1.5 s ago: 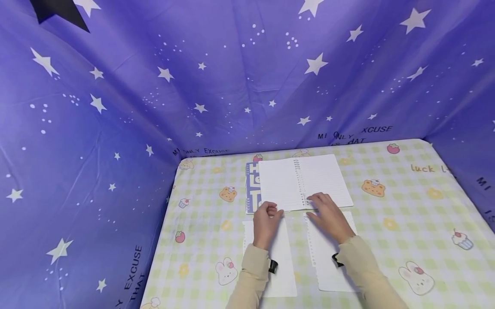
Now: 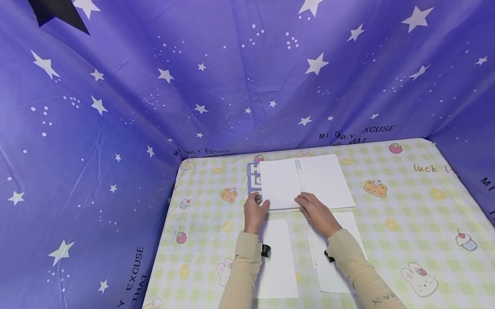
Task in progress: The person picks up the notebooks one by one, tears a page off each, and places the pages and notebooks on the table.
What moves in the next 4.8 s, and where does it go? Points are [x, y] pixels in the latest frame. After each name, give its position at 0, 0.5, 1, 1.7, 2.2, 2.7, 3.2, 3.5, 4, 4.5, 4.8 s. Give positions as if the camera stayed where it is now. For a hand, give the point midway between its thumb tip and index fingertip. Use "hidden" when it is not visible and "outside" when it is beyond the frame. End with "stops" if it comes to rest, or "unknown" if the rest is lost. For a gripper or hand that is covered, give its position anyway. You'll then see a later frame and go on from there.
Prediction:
light purple spiral notebook: [306, 183] [306, 183] [306, 183] [307, 183] [307, 182] [307, 183] [309, 182] [311, 181] [313, 180] stops
left hand: [269, 197] [268, 196] [269, 197] [272, 195] [274, 193] [276, 191] [281, 188] [286, 187] [290, 186] [296, 185] [301, 185]
right hand: [305, 204] [304, 206] [305, 205] [298, 205] [294, 204] [294, 203] [297, 201] [297, 198] [295, 196] [298, 193] [303, 191]

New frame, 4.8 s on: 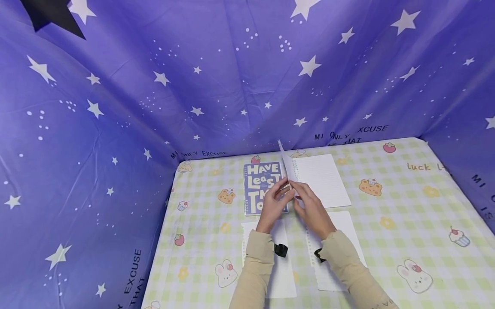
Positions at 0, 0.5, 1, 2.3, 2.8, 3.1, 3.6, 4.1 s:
light purple spiral notebook: [312, 179] [314, 179] [317, 178] [316, 174] [319, 175] [320, 175] stops
left hand: [297, 185] [304, 184] [311, 190] [321, 195] [324, 197] [326, 201] [327, 204] [328, 206]
right hand: [299, 191] [310, 187] [318, 186] [335, 187] [346, 189] [349, 191] [352, 194] [351, 197]

